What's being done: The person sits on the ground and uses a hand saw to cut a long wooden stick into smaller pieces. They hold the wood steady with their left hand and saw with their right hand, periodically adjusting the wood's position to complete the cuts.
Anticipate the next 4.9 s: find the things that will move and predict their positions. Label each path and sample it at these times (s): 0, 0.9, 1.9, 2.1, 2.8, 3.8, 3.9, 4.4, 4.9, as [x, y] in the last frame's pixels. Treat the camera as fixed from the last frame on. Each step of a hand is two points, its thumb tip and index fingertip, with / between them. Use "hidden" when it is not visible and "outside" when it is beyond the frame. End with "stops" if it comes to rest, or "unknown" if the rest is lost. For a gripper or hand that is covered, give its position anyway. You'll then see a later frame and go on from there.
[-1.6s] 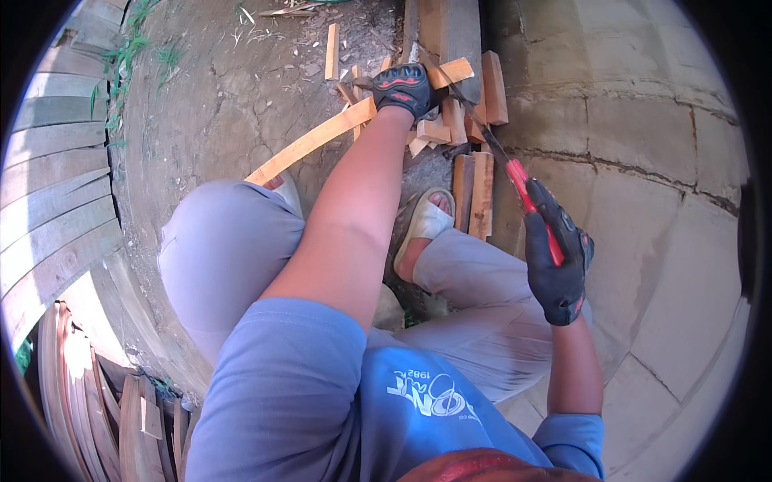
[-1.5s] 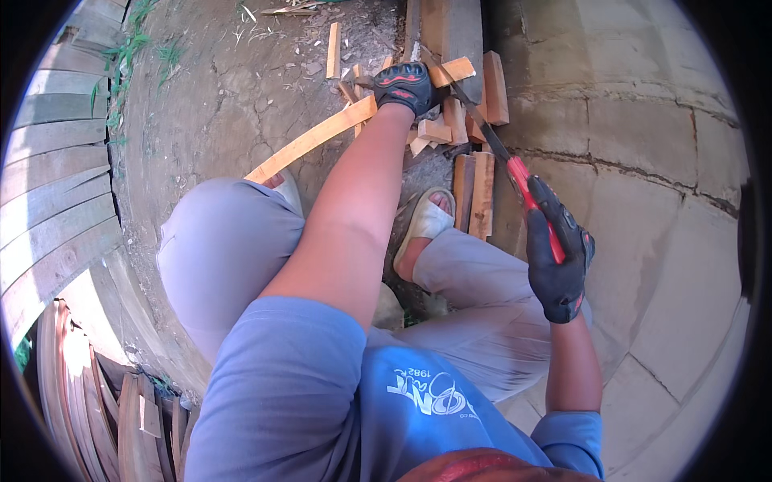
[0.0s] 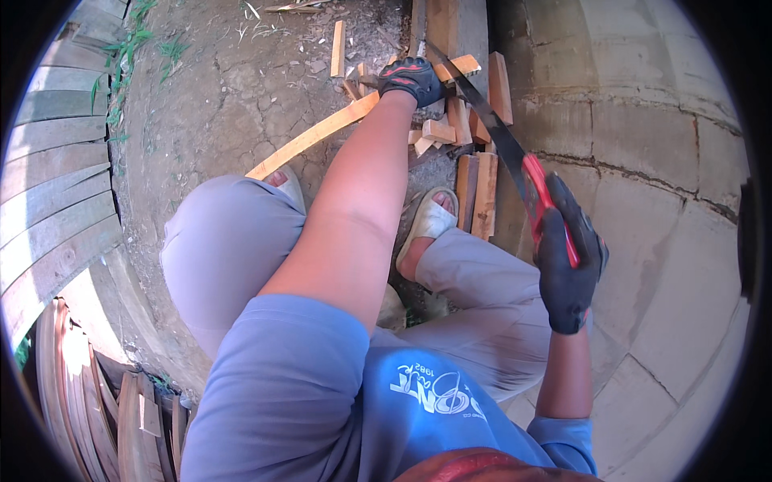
hand saw with red handle: [509, 147] [509, 147] [507, 139] [504, 141] [466, 147] [456, 61] [457, 59] [492, 126] [462, 64]
left hand: [445, 88]/[424, 75] [448, 85]/[427, 74] [447, 106]/[435, 107] [442, 96]/[426, 85] [446, 94]/[434, 82] [442, 94]/[437, 89] [442, 95]/[437, 89] [442, 94]/[433, 84] [445, 96]/[438, 89]
right hand: [546, 209]/[547, 180] [545, 207]/[544, 180] [535, 197]/[537, 169] [526, 197]/[528, 167] [473, 201]/[481, 165] [479, 93]/[482, 75] [480, 94]/[484, 75] [522, 184]/[523, 158] [485, 96]/[483, 76]

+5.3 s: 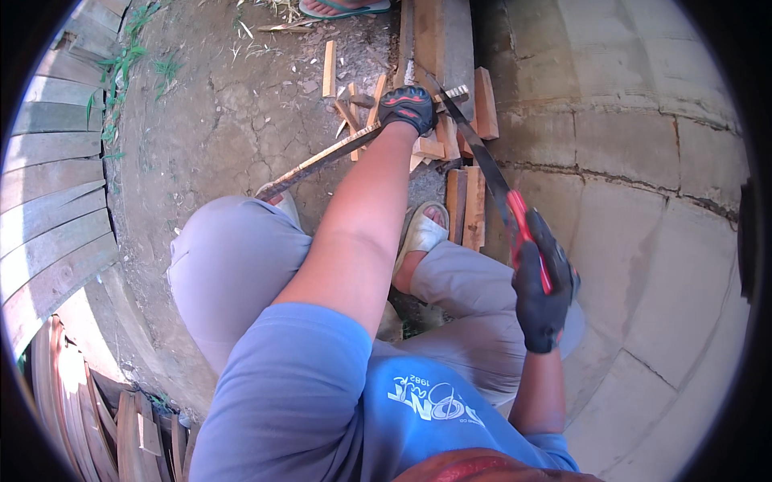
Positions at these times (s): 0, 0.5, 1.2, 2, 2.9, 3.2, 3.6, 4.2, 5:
hand saw with red handle: [495, 178] [452, 105] [444, 91] [537, 166] [548, 204] [581, 213] [625, 229] [576, 161] [616, 184]
long pointed wooden stick: [340, 148] [338, 149] [336, 148] [334, 151] [418, 90] [423, 84] outside [216, 82] [323, 120]
left hand: [427, 111]/[419, 103] [431, 114]/[421, 101] [427, 111]/[421, 106] [430, 112]/[418, 101] [418, 111]/[393, 88] [415, 98]/[398, 85] [393, 16]/outside outside [400, 83]/[382, 31]
right hand: [524, 237]/[527, 209] [476, 148]/[475, 123] [462, 118]/[462, 99] [569, 234]/[574, 205] [555, 224]/[551, 199] [585, 230]/[579, 204] [621, 260]/[630, 231] [616, 239]/[616, 204] [642, 210]/[641, 185]

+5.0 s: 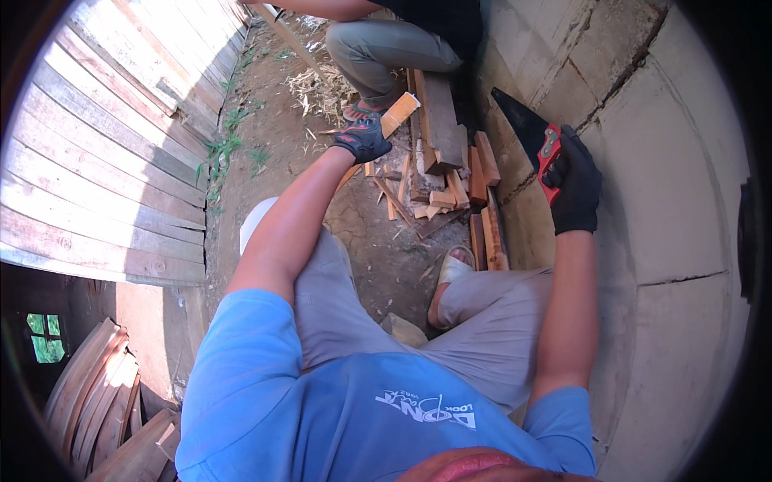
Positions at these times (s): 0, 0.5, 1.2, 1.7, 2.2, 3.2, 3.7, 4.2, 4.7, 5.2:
hand saw with red handle: [533, 135] [524, 142] [524, 136] [518, 137] [517, 136] [515, 141] [510, 142] [506, 142] [493, 154] [493, 153]
long pointed wooden stick: [350, 175] [368, 178] [372, 178] [422, 113] [434, 128] [332, 183] [321, 190] stops
left hand: [389, 144]/[375, 117] [406, 154]/[394, 131] [407, 157]/[395, 136] [408, 134]/[402, 120] [417, 143]/[414, 131] [416, 146]/[416, 133] [420, 155]/[418, 139] stops
right hand: [565, 137]/[563, 125] [549, 138]/[543, 128] [555, 138]/[548, 126] [549, 137]/[545, 125] [547, 144]/[539, 130] [544, 140]/[539, 129] [537, 140]/[532, 131] [532, 139]/[526, 132] [518, 141]/[512, 134] [516, 144]/[510, 139]

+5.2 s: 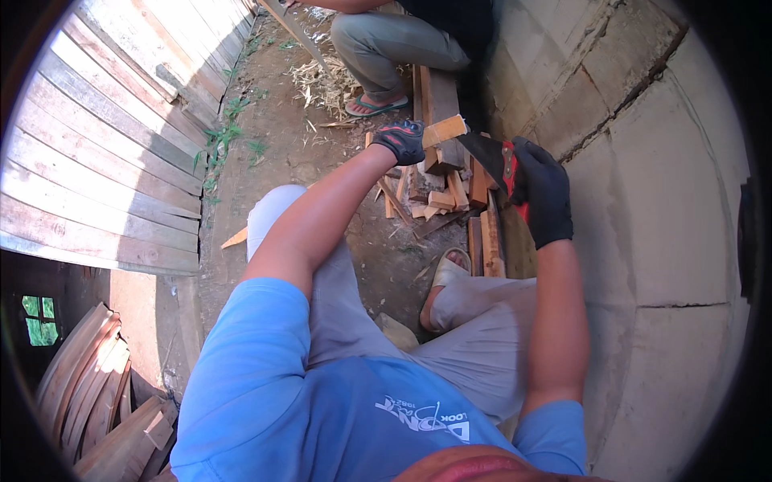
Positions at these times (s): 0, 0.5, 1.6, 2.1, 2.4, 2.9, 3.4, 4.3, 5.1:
hand saw with red handle: [495, 157] [488, 159] [496, 157] [496, 156] [494, 158] [495, 155] [487, 152] [448, 157] [432, 161]
long pointed wooden stick: [314, 186] [317, 184] [338, 167] [351, 179] [359, 181] [350, 185] [424, 159] [355, 199] [359, 201]
left hand: [419, 152]/[416, 135] [416, 150]/[414, 135] [416, 138]/[411, 123] [428, 159]/[423, 146] [429, 166]/[426, 155] [415, 166]/[408, 156] [414, 171]/[404, 158] [421, 169]/[415, 166] [422, 170]/[420, 169]
right hand: [520, 149]/[513, 143] [512, 154]/[507, 146] [525, 148]/[516, 141] [525, 142]/[515, 140] [521, 146]/[512, 144] [520, 147]/[512, 144] [512, 151]/[505, 147] [472, 188]/[478, 163] [451, 193]/[454, 169]

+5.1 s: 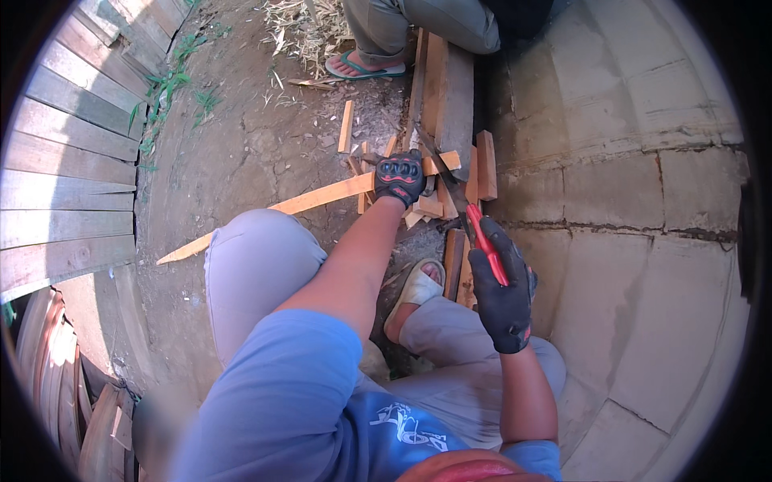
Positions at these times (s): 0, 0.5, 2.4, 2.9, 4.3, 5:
hand saw with red handle: [461, 202] [462, 203] [450, 170] [480, 254] [441, 163] [439, 150]
left hand: [416, 168]/[413, 165] [421, 177]/[410, 161] stops
right hand: [477, 256]/[486, 223] [469, 258]/[475, 226] [466, 218]/[474, 193] [493, 325]/[512, 293] [457, 206]/[462, 186] [454, 174]/[461, 160]

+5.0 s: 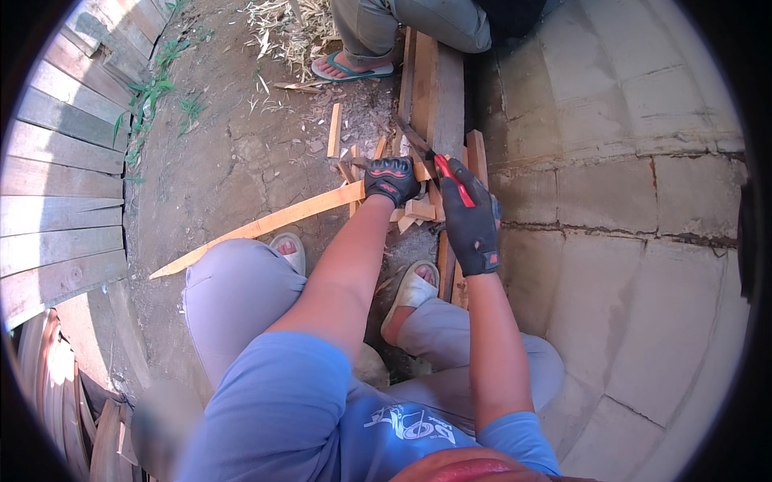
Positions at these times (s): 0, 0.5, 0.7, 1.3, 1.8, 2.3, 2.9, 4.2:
hand saw with red handle: [434, 158] [438, 167] [438, 169] [439, 168] [472, 222] [466, 223] [465, 216] [461, 225]
left hand: [419, 180]/[407, 170] [421, 186]/[400, 161] [417, 174]/[403, 155] [415, 173]/[404, 161] [415, 171]/[405, 160] stops
right hand: [450, 183]/[456, 167] [458, 203]/[463, 184] [455, 205]/[460, 183] [457, 208]/[461, 187] [495, 267]/[497, 245] [492, 268]/[496, 247] [487, 267]/[493, 242] [483, 277]/[490, 252]

